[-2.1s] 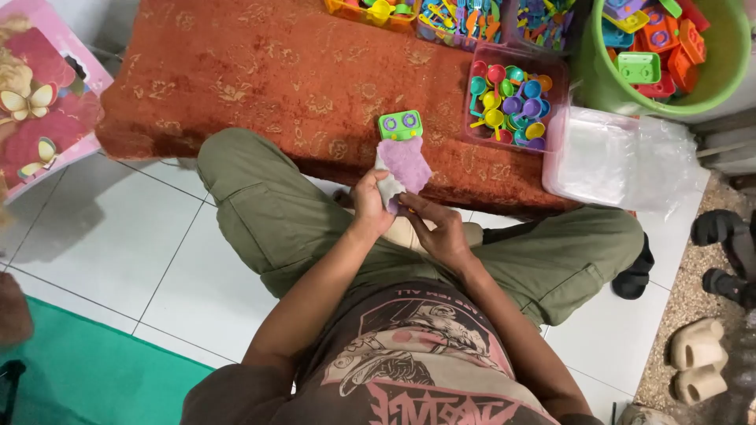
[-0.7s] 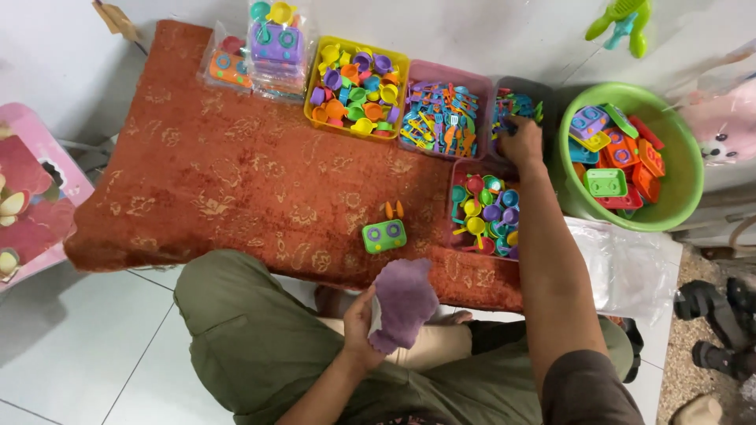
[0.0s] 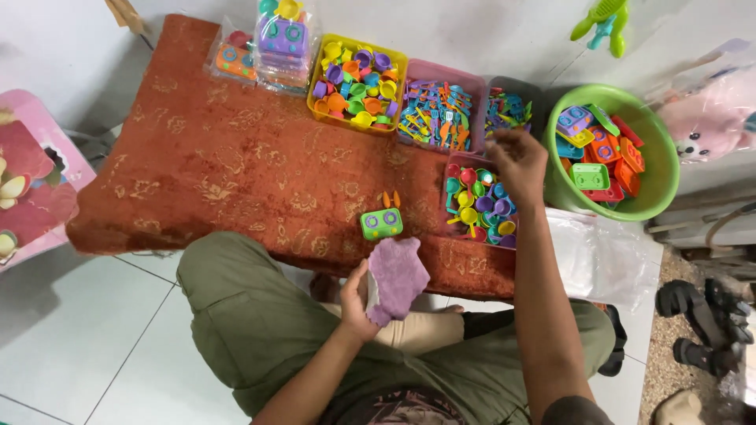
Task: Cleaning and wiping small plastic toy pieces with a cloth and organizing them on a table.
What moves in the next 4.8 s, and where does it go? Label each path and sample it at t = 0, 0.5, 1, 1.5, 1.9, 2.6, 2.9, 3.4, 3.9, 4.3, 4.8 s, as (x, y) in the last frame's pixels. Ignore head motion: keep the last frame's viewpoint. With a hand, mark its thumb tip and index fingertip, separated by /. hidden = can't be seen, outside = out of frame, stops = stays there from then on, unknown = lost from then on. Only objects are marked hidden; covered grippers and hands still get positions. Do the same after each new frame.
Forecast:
purple and white cloth: (396, 279) (392, 296) (398, 304) (383, 307) (393, 304) (403, 311) (399, 313) (402, 308) (403, 304) (404, 302) (399, 307)
pair of small blue toy utensils: hidden (397, 284) (397, 291) hidden hidden (408, 299) (404, 303) hidden hidden hidden (408, 302)
left hand: (365, 262)/(382, 254) (356, 274)/(391, 269) (356, 284)/(393, 283) (361, 284)/(391, 286) (396, 298)/(398, 293) (392, 303)/(397, 300) (397, 304)/(392, 311) (390, 298)/(397, 302) (386, 291)/(396, 295) stops
right hand: (486, 145)/(494, 135) (404, 282)/(415, 255) (443, 277)/(433, 268) (386, 323)/(388, 292) (399, 315)/(401, 298) (437, 300)/(437, 296) (413, 309)/(404, 305) (406, 320)/(396, 313) (406, 328)/(393, 322) (408, 324)/(397, 318) (416, 311)/(407, 306)

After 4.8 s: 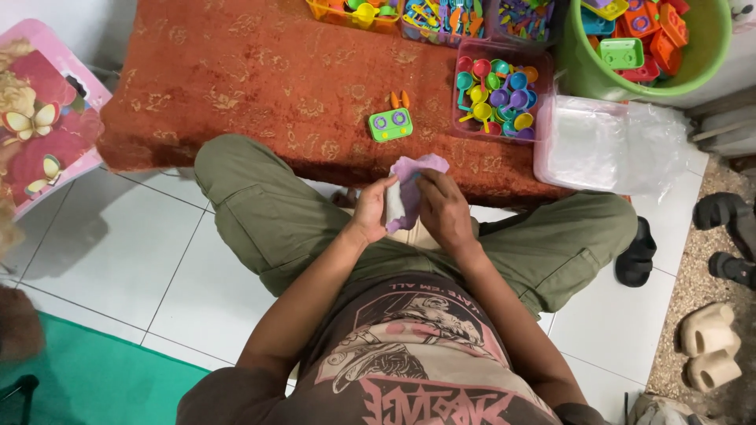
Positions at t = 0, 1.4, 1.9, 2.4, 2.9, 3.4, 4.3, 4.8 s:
right hand: (424, 187)/(416, 183) (415, 188)/(409, 177) (413, 190)/(405, 179) (410, 188)/(411, 174) (417, 182)/(411, 171) (406, 188)/(399, 176) (407, 185)/(405, 176) (413, 188)/(403, 182)

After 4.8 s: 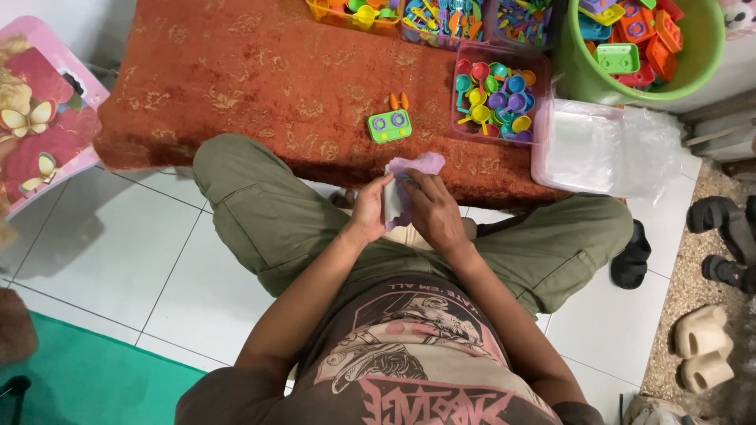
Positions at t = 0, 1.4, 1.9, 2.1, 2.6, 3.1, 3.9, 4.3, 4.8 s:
right hand: (412, 189)/(402, 183) (423, 183)/(415, 184) (419, 190)/(410, 188) (422, 186)/(413, 185) (424, 183)/(414, 187) (408, 194)/(399, 199) (419, 188)/(409, 190) (425, 191)/(416, 195) (418, 196)/(408, 199)

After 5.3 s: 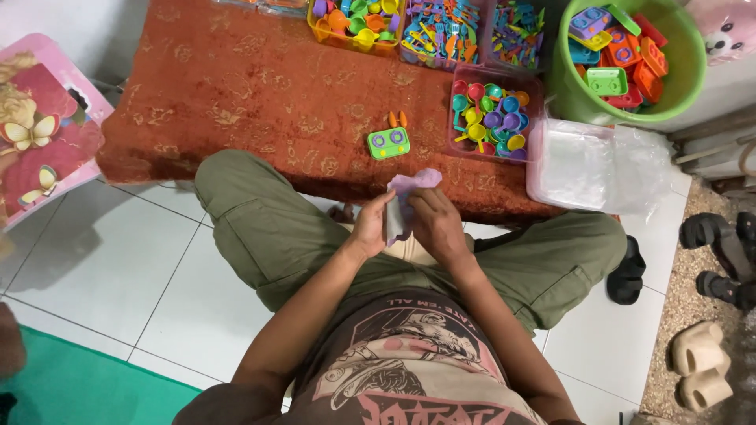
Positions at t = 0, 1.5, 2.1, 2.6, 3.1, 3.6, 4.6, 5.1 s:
purple and white cloth: (405, 201) (386, 186) (397, 190) (396, 193) (406, 200) (412, 209) (425, 216) (423, 217)
bunch of orange toy cutlery: hidden hidden (451, 44) (491, 1) (419, 164) (412, 197) (420, 209) (422, 211)
left hand: (395, 188)/(405, 198) (369, 168)/(379, 177) (371, 188)/(391, 183) (373, 188)/(393, 183) (383, 164)/(393, 178) (406, 192)/(404, 198) (418, 207)/(413, 211) (423, 208)/(414, 217)
right hand: (416, 206)/(405, 204) (409, 142)/(412, 130) (446, 56)/(461, 53) (491, 18)/(489, 13) (437, 167)/(436, 163) (461, 207)/(464, 182) (449, 213)/(442, 213) (447, 209)/(441, 212)

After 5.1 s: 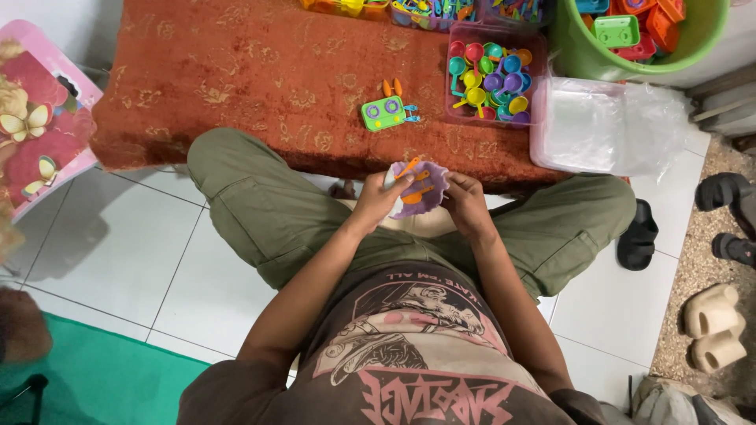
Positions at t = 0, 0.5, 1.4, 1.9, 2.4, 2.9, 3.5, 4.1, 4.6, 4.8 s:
bunch of orange toy cutlery: (416, 182) (415, 188) (419, 185) (424, 186) (416, 193) (420, 187) (422, 186) (412, 191) (409, 199) (409, 199)
left hand: (416, 178)/(408, 188) (418, 192)/(414, 189) (417, 179)/(413, 170) (417, 182)/(417, 172) (419, 180)/(414, 171) (418, 178)/(412, 169) (419, 178)/(414, 169) (420, 177)/(414, 167) (418, 178)/(412, 176) (418, 171)/(413, 181)
right hand: (443, 180)/(438, 183) (438, 182)/(432, 180) (427, 189)/(429, 182) (436, 182)/(435, 182) (432, 186)/(434, 183) (429, 187)/(433, 181) (434, 184)/(436, 182) (436, 176)/(435, 175) (429, 183)/(430, 182) (432, 184)/(435, 183)

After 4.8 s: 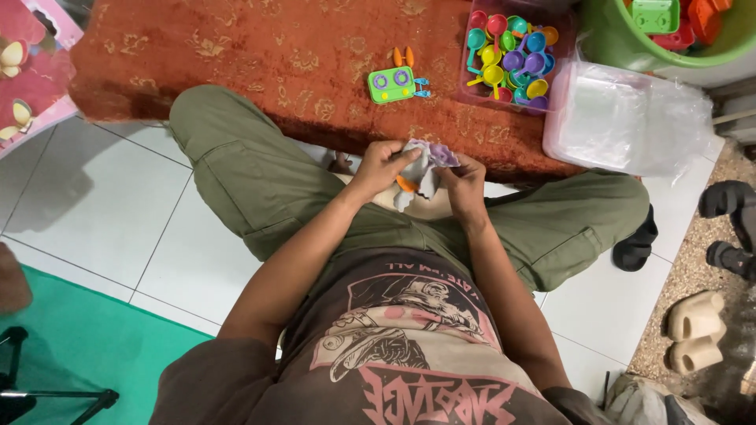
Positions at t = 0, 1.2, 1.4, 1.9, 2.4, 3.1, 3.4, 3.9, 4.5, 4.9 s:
purple and white cloth: (423, 169) (422, 157) (429, 145) (446, 138) (430, 143) (430, 153) (428, 155) (425, 157) stops
bunch of orange toy cutlery: (409, 182) (414, 163) (422, 150) (432, 142) (436, 131) (436, 140) (434, 143) (429, 143) stops
left hand: (422, 153)/(415, 163) (415, 139)/(407, 159) (414, 137)/(404, 125) (419, 159)/(414, 150) (418, 157)/(411, 137) (421, 161)/(416, 160) (424, 171)/(417, 159) (425, 165)/(420, 156) (427, 160)/(419, 153) (418, 163)/(411, 161)
right hand: (434, 168)/(438, 168) (419, 169)/(428, 174) (434, 160)/(436, 163) (448, 153)/(449, 155) (438, 158)/(443, 157) (431, 172)/(436, 171) (423, 174)/(429, 169) (424, 172)/(429, 170) (425, 170)/(431, 167) (429, 171)/(431, 163)

